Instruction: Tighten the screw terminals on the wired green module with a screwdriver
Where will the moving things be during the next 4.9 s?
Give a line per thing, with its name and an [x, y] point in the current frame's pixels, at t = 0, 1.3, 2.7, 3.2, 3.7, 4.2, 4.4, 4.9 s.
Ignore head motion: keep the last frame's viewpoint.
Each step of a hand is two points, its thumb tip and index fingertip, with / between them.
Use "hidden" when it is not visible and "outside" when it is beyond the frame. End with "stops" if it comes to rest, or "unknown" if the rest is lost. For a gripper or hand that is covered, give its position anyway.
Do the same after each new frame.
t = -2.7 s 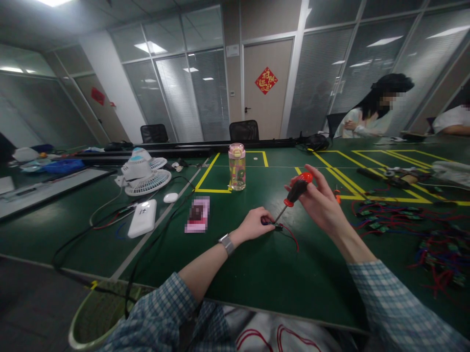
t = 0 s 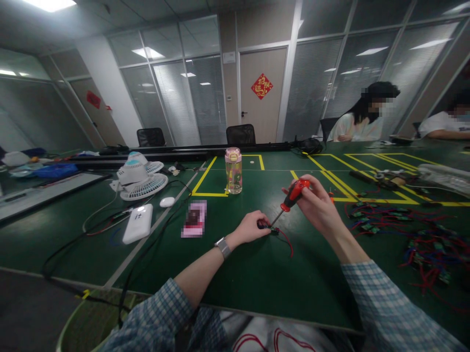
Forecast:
right hand: [302, 188]/[302, 179] [298, 183]/[290, 177] [305, 185]/[299, 177] stops

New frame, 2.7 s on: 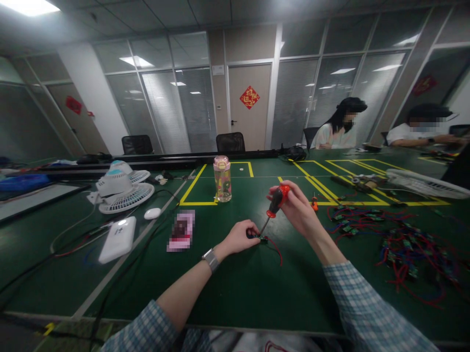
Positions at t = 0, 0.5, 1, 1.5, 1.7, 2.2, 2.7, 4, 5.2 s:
large red and black screwdriver: [275, 204] [276, 206] [274, 206] [274, 206] [273, 207] [273, 207] [271, 208] [276, 204] [301, 200]
right hand: [288, 192]/[283, 184] [290, 191]/[283, 186] [287, 193]/[282, 185] [287, 193]/[282, 186] [286, 194]/[282, 183] [287, 193]/[281, 183] [287, 192]/[281, 182] [279, 196]/[280, 180] [301, 201]/[306, 201]

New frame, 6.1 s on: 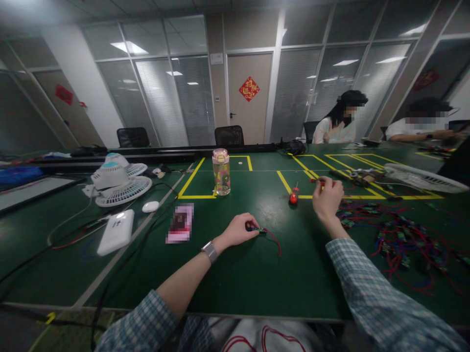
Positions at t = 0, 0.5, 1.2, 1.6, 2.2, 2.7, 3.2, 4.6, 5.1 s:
small orange and black screwdriver: [322, 182] [287, 200] [279, 204] [278, 204] [278, 204] [273, 203] [264, 205] stops
right hand: [318, 182]/[318, 181] [293, 181]/[289, 192] [282, 187]/[281, 198] [281, 187]/[281, 199] [281, 188]/[280, 198] [272, 192]/[271, 197] [268, 196]/[261, 191] [267, 196]/[261, 194] [268, 196]/[261, 196]

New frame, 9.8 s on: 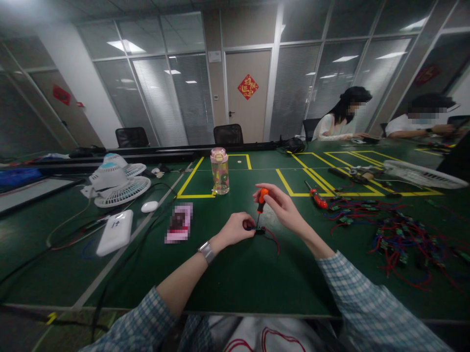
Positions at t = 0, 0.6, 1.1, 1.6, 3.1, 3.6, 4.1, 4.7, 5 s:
small orange and black screwdriver: [261, 201] [262, 201] [261, 202] [267, 197] [272, 196] [270, 198] [267, 200] [265, 203] [261, 202]
right hand: [264, 196]/[256, 186] [265, 196]/[256, 190] [265, 196]/[257, 190] [272, 189]/[265, 183] [279, 184]/[275, 179] [275, 188]/[271, 182] [272, 190]/[269, 184] [267, 194]/[263, 191] [268, 192]/[260, 191]

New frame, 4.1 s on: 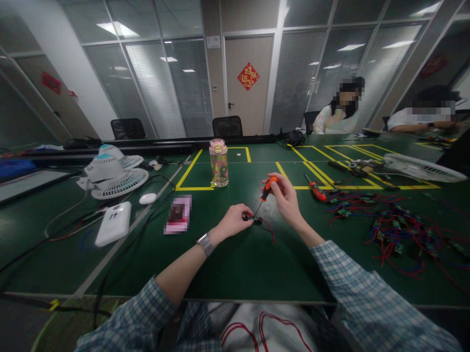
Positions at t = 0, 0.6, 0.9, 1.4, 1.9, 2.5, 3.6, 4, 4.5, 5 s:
right hand: [272, 182]/[268, 176] [266, 186]/[263, 183] [268, 183]/[260, 183] [269, 183]/[261, 183] [268, 184]/[260, 183] [266, 184]/[260, 185] [264, 187]/[256, 181] [271, 186]/[265, 187] [270, 187]/[264, 176] [266, 189]/[266, 185]

